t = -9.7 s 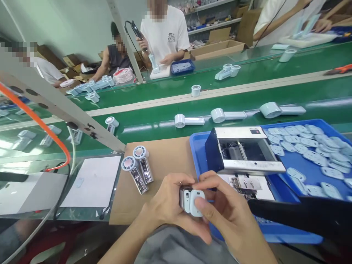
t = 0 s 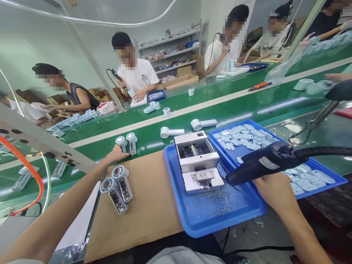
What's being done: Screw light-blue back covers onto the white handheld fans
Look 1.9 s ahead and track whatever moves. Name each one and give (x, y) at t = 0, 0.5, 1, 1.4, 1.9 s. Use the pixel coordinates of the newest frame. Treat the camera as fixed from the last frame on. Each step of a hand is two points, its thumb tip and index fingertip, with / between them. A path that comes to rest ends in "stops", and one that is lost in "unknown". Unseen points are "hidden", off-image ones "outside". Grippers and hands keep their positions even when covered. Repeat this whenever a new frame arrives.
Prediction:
white handheld fan: (122, 144) (122, 144) (125, 145) (133, 145) (160, 192)
white handheld fan: (132, 143) (132, 143) (134, 142) (138, 143) (158, 181)
left hand: (128, 150)/(124, 148) (130, 153)/(132, 142) (130, 151)/(138, 149) (138, 149)/(140, 139) (164, 200)/(157, 178)

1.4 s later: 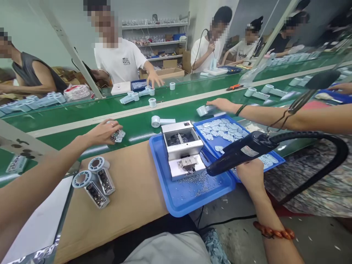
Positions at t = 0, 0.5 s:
white handheld fan: (114, 135) (148, 179)
white handheld fan: (119, 133) (145, 168)
left hand: (120, 140)/(121, 130) (149, 189)/(142, 167)
right hand: (229, 151)/(235, 159) (232, 211)/(219, 196)

